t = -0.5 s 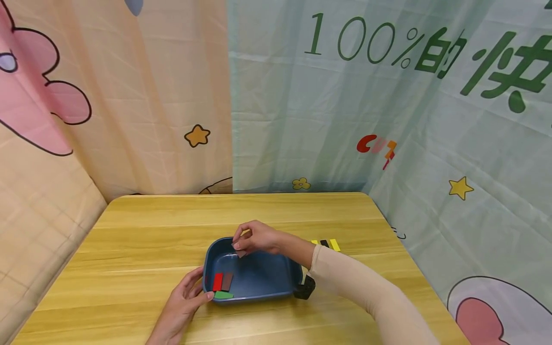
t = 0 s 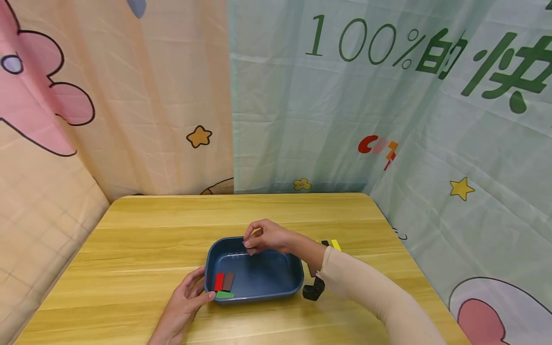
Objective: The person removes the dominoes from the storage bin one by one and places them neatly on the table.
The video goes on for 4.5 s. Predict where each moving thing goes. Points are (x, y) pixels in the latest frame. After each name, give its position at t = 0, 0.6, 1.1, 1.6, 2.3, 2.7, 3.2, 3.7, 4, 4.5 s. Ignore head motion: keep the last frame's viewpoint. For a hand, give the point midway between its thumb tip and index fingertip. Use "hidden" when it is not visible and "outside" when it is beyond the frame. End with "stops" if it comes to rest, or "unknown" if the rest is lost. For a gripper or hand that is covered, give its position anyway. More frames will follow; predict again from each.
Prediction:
brown domino: (251, 250) (269, 249) (287, 248) (305, 248) (330, 256) (346, 265) stops
right hand: (242, 245) (259, 243) (279, 242) (298, 243) (325, 251) (340, 260) (341, 266) (341, 265) (342, 262) (337, 256)

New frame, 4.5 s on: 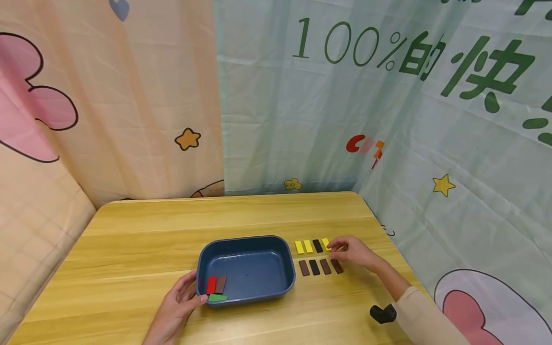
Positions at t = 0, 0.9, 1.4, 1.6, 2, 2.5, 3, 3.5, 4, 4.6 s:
brown domino: (220, 285) (220, 285) (220, 285) (220, 285) (220, 285) (220, 285) (220, 285) (219, 286) (221, 285) (226, 266)
right hand: (328, 254) (299, 247) (279, 247) (269, 247) (252, 251) (227, 261) (217, 273) (218, 286) (222, 284) (225, 269)

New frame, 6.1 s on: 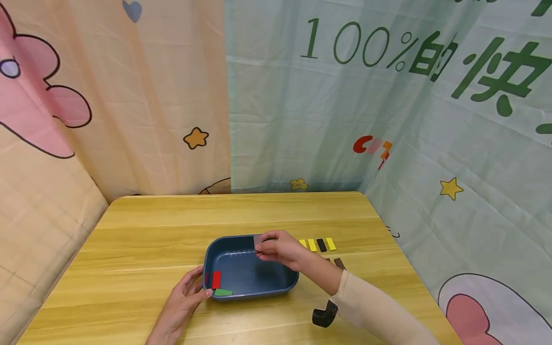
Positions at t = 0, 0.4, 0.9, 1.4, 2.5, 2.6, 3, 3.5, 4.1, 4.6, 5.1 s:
brown domino: (258, 242) (274, 243) (291, 247) (304, 259) (313, 288) stops
right hand: (256, 246) (272, 247) (288, 250) (302, 262) (314, 294) (314, 294) (314, 293) (317, 281) (303, 263) (275, 258) (256, 261)

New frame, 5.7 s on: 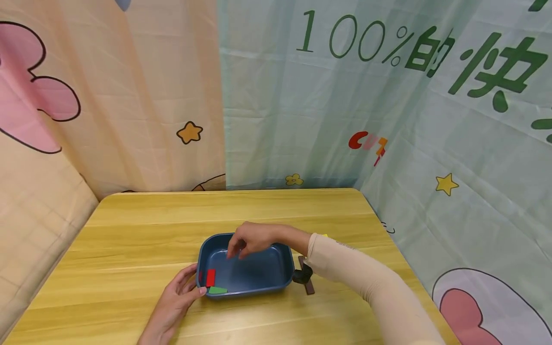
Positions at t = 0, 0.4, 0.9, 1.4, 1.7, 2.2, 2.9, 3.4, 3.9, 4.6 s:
red domino: (210, 278) (210, 278) (211, 279) (216, 276) (217, 276) (219, 266) (224, 249) (240, 244) (263, 243) (291, 248)
right hand: (230, 260) (211, 268) (206, 281) (213, 281) (215, 280) (216, 270) (218, 250) (235, 243) (257, 240) (286, 246)

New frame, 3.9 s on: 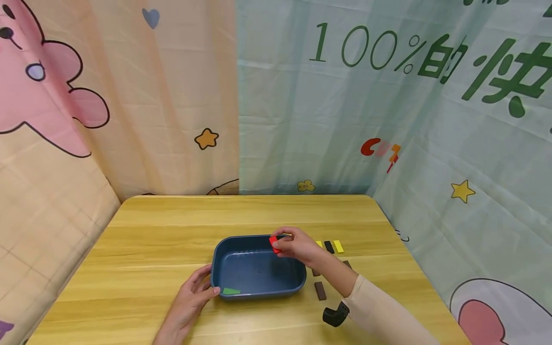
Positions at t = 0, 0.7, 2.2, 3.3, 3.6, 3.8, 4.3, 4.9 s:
red domino: (275, 245) (303, 250) (332, 286) stops
right hand: (270, 242) (298, 249) (327, 286) (319, 266) (305, 261) (296, 258) (270, 252) (249, 258)

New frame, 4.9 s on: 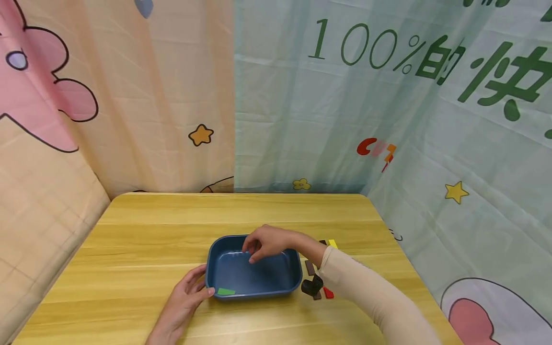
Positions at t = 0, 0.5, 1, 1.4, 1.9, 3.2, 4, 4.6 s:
green domino: (226, 291) (226, 291) (226, 291) (224, 289) (228, 285) (246, 261) (286, 256) (312, 260)
right hand: (244, 259) (230, 270) (220, 291) (221, 293) (221, 285) (240, 260) (281, 255) (308, 258)

